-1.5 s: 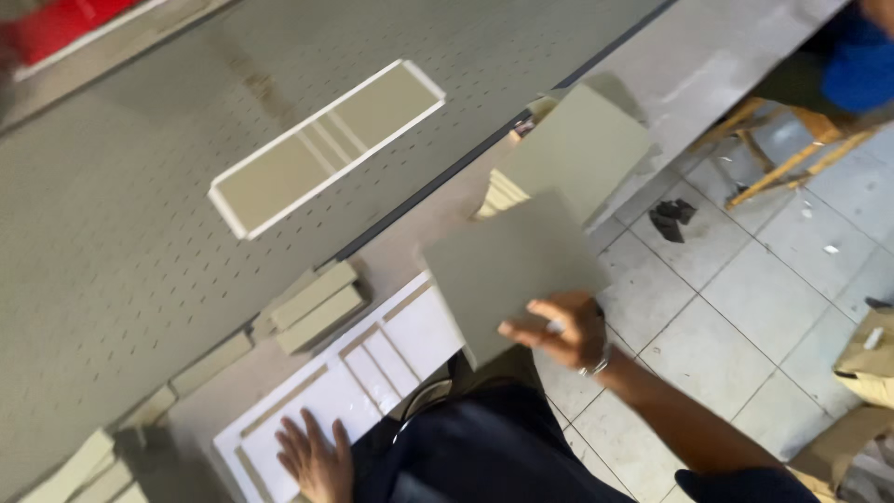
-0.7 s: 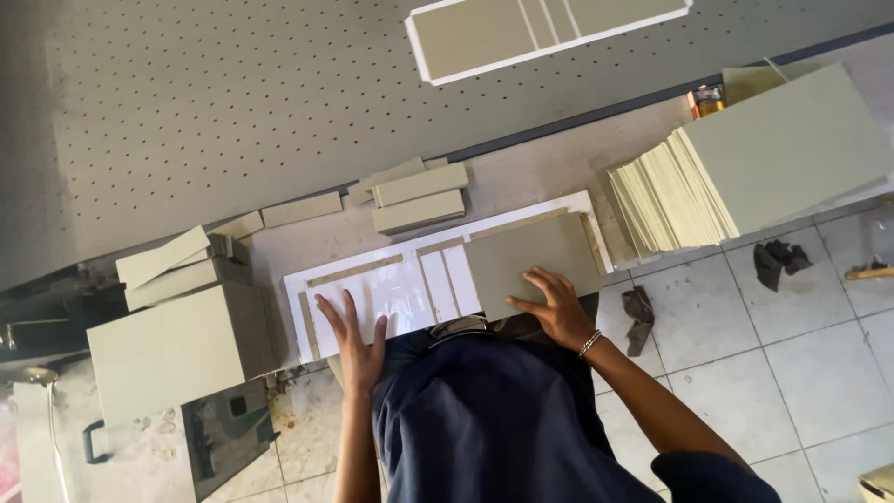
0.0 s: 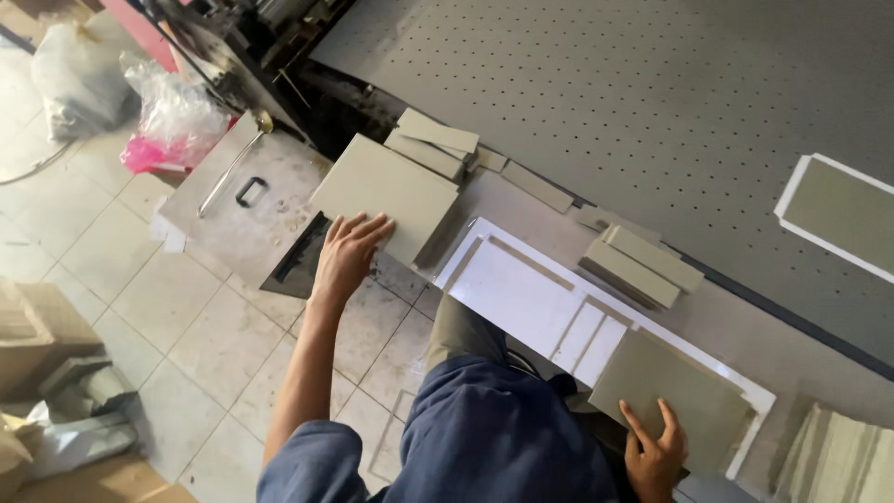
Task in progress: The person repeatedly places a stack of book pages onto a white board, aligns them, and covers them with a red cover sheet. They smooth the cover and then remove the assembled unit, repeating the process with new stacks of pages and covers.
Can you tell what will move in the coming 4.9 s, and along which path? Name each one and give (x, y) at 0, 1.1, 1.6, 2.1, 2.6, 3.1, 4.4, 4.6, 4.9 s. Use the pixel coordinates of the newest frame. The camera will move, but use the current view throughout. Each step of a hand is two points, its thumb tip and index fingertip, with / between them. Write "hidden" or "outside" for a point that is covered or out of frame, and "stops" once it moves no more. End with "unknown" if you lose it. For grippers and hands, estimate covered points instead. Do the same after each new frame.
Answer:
large grey cardboard panel: (383, 196) (506, 304) (512, 296) stops
narrow grey cardboard strip: hidden hidden hidden (632, 276) (632, 274) (583, 290) (578, 332) stops
narrow grey cardboard strip: hidden hidden hidden (647, 251) (647, 257) (677, 337) (592, 347) stops
left hand: (379, 254)/(394, 220) (502, 355)/(523, 352) (512, 348)/(524, 346) (599, 271)/(624, 254) (592, 266)/(632, 239) (557, 329)/(572, 300) (574, 360)/(583, 333) (564, 354)/(582, 334) (569, 354)/(596, 331)
right hand: (635, 425)/(626, 405) (632, 426)/(620, 403) (615, 429)/(620, 403) (667, 279)/(676, 252) (664, 283)/(673, 260) (654, 368)/(690, 354) (579, 366)/(600, 352) (579, 366)/(599, 352) (587, 359)/(618, 331)

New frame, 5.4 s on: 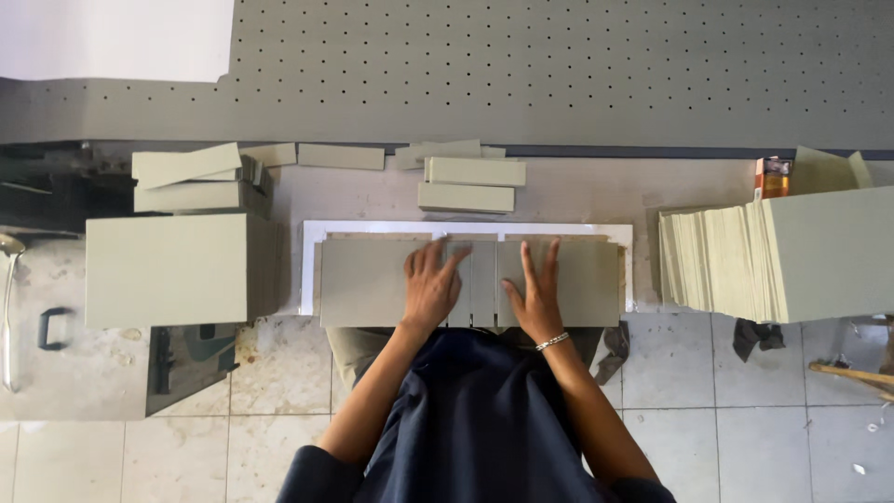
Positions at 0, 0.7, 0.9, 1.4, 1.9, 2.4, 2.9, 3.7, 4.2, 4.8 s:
red cover sheet with white back: (115, 39) (115, 39) (115, 39) (158, 35) (115, 111) (544, 120) (470, 288) (487, 296) (482, 295) (477, 291)
left hand: (454, 273)/(467, 249) (392, 232)/(354, 203) (393, 234)/(352, 204) (399, 240)/(354, 208) (363, 231)/(351, 212) (359, 199)/(347, 186) (254, 258)/(226, 251) (312, 272)/(317, 252) (312, 272)/(316, 252) (319, 268)/(327, 243)
right hand: (503, 280)/(523, 241) (469, 126)/(483, 84) (364, 128)/(341, 95) (329, 112)/(289, 69) (342, 118)/(312, 127) outside (638, 237)/(638, 223) (620, 271)/(623, 256) stops

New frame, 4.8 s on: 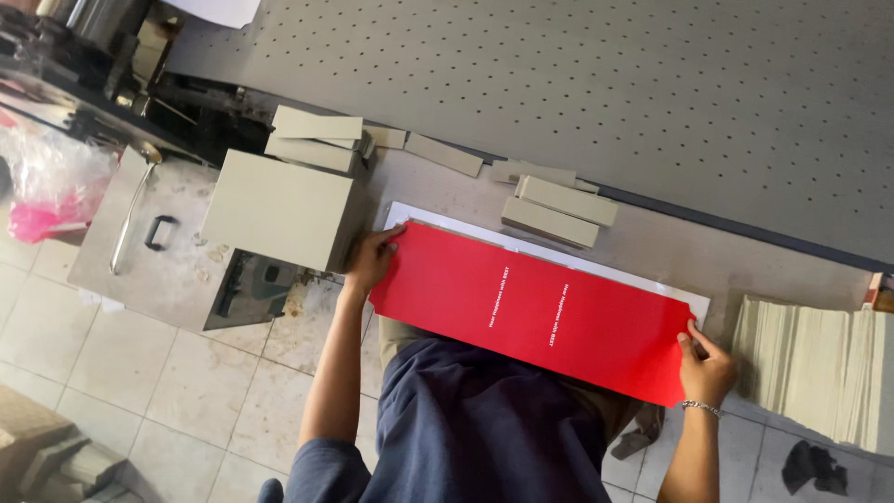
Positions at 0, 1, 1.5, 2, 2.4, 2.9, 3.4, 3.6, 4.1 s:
red cover sheet with white back: (531, 310) (528, 308) (534, 301) (529, 301) (529, 301) (529, 301) (529, 301) (529, 301) (549, 264)
left hand: (390, 245)/(405, 225) (390, 246)/(409, 224) (422, 239)/(409, 208) (510, 266)/(496, 236) (460, 249)/(443, 222) (433, 242)/(417, 209) (505, 344)/(521, 299) (504, 339)/(526, 337) (415, 231)/(416, 224)
right hand: (682, 336)/(693, 324) (681, 337)/(693, 326) (472, 298)/(497, 257) (628, 303)/(673, 282) (635, 305)/(678, 286) (446, 293)/(460, 251) (540, 354)/(568, 301) (540, 354)/(526, 317) (693, 331)/(698, 320)

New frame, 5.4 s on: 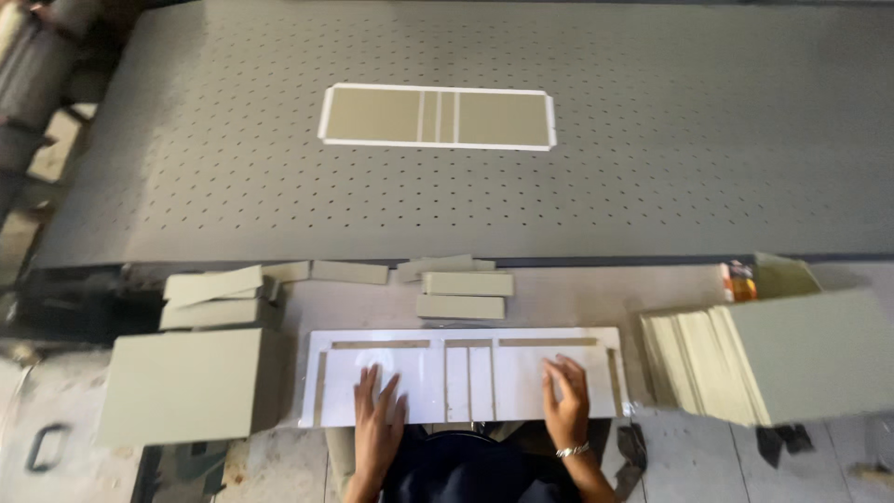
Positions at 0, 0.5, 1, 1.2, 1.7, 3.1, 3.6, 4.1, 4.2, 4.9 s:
large grey cardboard panel: (824, 352) (824, 352) (818, 369) (822, 388) (575, 408) (558, 385) stops
large grey cardboard panel: (182, 387) (182, 387) (182, 387) (182, 387) (182, 387) (187, 391) (301, 397) (385, 400) (385, 397) (388, 390)
left hand: (403, 400)/(398, 376) (398, 404)/(388, 380) (402, 409)/(391, 382) (403, 406)/(391, 378) (409, 409)/(400, 382) (213, 454)/(224, 407) (352, 443)/(372, 416) (419, 441)/(434, 424) (417, 439)/(434, 421) (446, 331)/(444, 296)
right hand: (548, 375)/(544, 362) (761, 422)/(775, 412) (845, 451)/(809, 405) (854, 440)/(834, 417) (565, 441)/(539, 425) (547, 429)/(519, 404) (544, 428)/(522, 409) (543, 432)/(520, 406) (542, 432)/(521, 406) (514, 316)/(512, 300)

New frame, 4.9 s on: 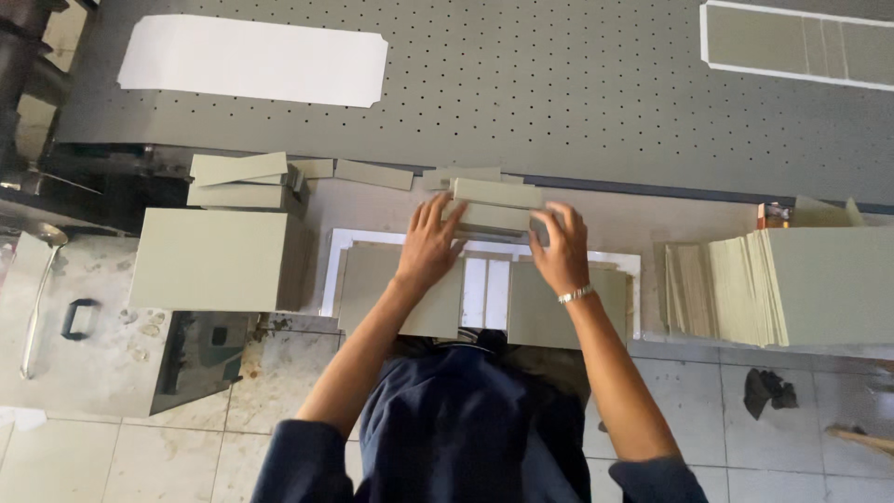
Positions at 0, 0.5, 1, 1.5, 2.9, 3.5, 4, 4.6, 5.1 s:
narrow grey cardboard strip: (494, 217) (486, 216) (481, 212) (485, 199) (474, 294) stops
narrow grey cardboard strip: (499, 193) (493, 191) (552, 185) (540, 183) (496, 297) stops
left hand: (464, 242)/(466, 205) (442, 227)/(454, 199) (443, 220)/(450, 195) (448, 218)/(448, 195) (486, 331)/(474, 306) (475, 317)/(480, 278) (474, 305)/(477, 275) stops
right hand: (533, 234)/(533, 217) (523, 210)/(515, 188) (555, 224)/(567, 197) (531, 225)/(542, 206) (489, 330)/(499, 309) (498, 304)/(507, 281) (492, 300)/(497, 267) (537, 269)/(576, 240) (487, 143)/(503, 101)

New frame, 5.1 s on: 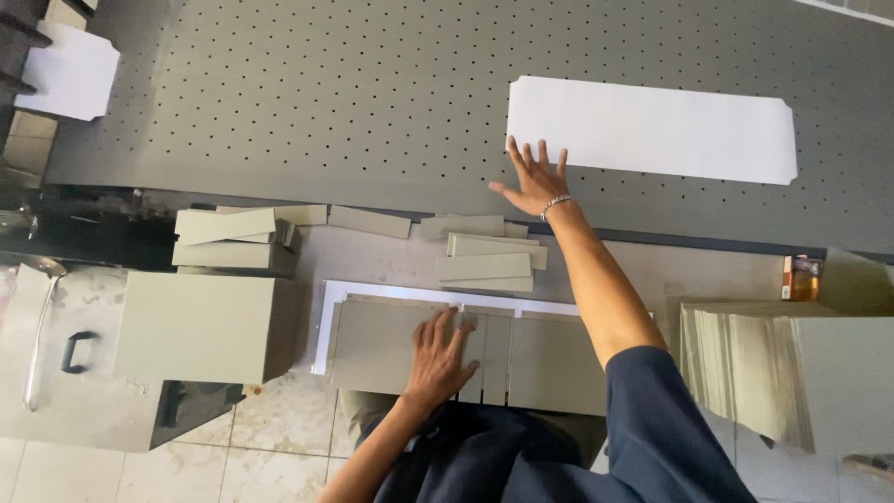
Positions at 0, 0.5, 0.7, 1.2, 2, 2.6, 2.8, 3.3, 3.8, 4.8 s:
red cover sheet with white back: (651, 130) (618, 177) (564, 202) (382, 186) (461, 364) (473, 349) (474, 350) (480, 349) (493, 344) (495, 339)
left hand: (475, 362)/(473, 327) (513, 239)/(514, 218) (500, 203)/(506, 209) (187, 260)/(193, 281) (315, 352)/(323, 338) (330, 331)/(343, 316) (332, 334)/(345, 317) (331, 336)/(346, 307) (339, 332)/(347, 299) (336, 324)/(348, 302)
right hand: (490, 184)/(508, 138) (530, 209)/(528, 183) (583, 253)/(642, 234) (594, 279)/(594, 262) (626, 369)/(628, 348) (634, 358)/(636, 332) (634, 357)/(635, 331) (636, 356)/(634, 333) stops

